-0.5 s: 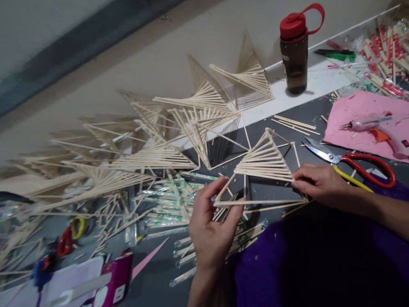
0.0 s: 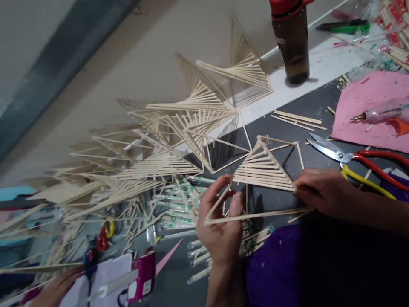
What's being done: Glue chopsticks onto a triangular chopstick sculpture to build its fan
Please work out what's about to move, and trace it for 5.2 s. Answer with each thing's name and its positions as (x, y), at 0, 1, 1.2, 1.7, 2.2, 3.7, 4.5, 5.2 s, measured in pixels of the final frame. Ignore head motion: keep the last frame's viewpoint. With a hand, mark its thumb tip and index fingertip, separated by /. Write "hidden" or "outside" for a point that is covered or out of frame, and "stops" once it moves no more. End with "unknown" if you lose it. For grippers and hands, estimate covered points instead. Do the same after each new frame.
triangular chopstick sculpture: (259, 177) (260, 177) (260, 176) (261, 176) (262, 177) (277, 193) (274, 188) (279, 182)
left hand: (238, 194)/(222, 180) (231, 192)/(225, 179) (231, 191)/(226, 178) (232, 192)/(230, 178) (231, 192)/(230, 178) (253, 157)/(259, 146) (256, 156)/(260, 149) (260, 156)/(262, 148)
right hand: (296, 190)/(297, 196) (297, 190)/(303, 198) (296, 188)/(299, 194) (296, 191)/(295, 196) (296, 192)/(296, 194) (320, 199)/(311, 200) (311, 217)/(301, 207) (275, 138)/(273, 149)

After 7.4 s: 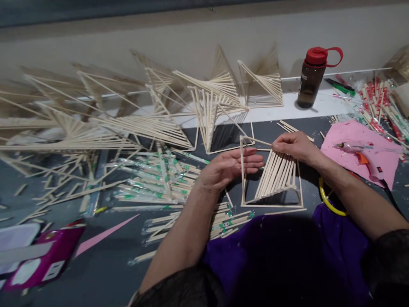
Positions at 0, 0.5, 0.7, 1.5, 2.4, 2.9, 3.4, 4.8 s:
left hand: (240, 161)/(255, 152) (273, 157)/(275, 158) (273, 156)/(274, 156) (277, 160)/(271, 159) stops
right hand: (270, 146)/(274, 152) (273, 146)/(275, 151) (273, 146)/(274, 152) (273, 149)/(276, 154) (277, 148)/(280, 156) (278, 147)/(282, 155) (279, 142)/(283, 154) (334, 139)/(328, 142)

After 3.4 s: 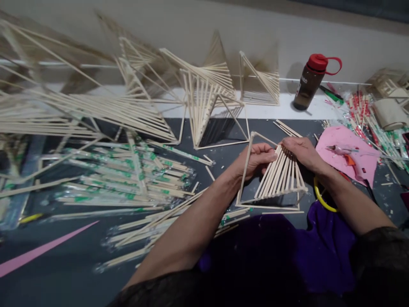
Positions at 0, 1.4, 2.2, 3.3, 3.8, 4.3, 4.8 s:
pink hot glue gun: (347, 154) (347, 154) (347, 154) (311, 148) stops
right hand: (281, 141)/(282, 153) (331, 142)/(325, 144) unknown

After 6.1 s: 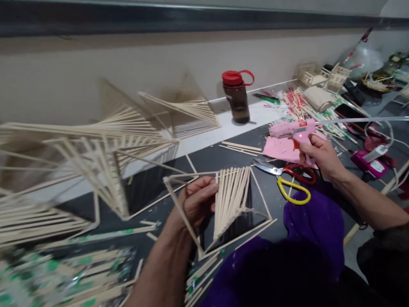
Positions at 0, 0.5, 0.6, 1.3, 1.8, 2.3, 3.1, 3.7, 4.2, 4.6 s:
pink hot glue gun: (295, 130) (313, 142) (312, 142) (306, 143) stops
right hand: (299, 145)/(301, 149) (313, 145)/(317, 151) unknown

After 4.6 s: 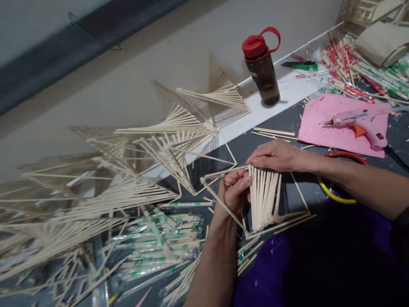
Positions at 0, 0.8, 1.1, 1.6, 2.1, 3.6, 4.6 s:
triangular chopstick sculpture: (262, 200) (265, 194) (264, 193) (265, 193) (266, 195) (270, 197) (272, 199)
single wooden chopstick: (252, 197) (252, 198) (252, 197) (252, 197) (255, 198) (259, 196) (262, 199)
left hand: (253, 177)/(249, 183) (253, 176)/(251, 180) (253, 177)/(251, 178) (252, 179)/(252, 182) (240, 206)/(250, 192) (258, 241)/(260, 218) (261, 237)/(263, 229)
right hand: (253, 162)/(249, 169) (249, 164)/(249, 169) (248, 164)/(251, 168) (246, 165)/(252, 166) (247, 165)/(250, 165) (255, 160)/(255, 161) (257, 162)/(258, 161)

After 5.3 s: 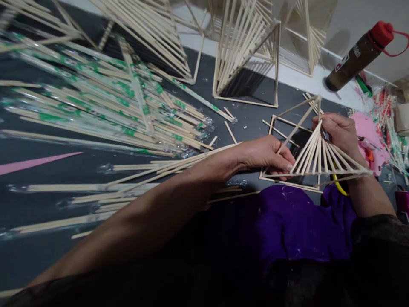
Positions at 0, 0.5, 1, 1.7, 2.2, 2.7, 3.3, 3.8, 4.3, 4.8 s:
left hand: (295, 172)/(292, 170) (288, 181)/(288, 174) (288, 180)/(286, 176) (289, 181)/(286, 177) (291, 180)/(287, 178) (293, 177)/(288, 179) (294, 176)/(287, 178) (295, 174)/(290, 175) (291, 182)/(286, 174) (293, 177)/(288, 175)

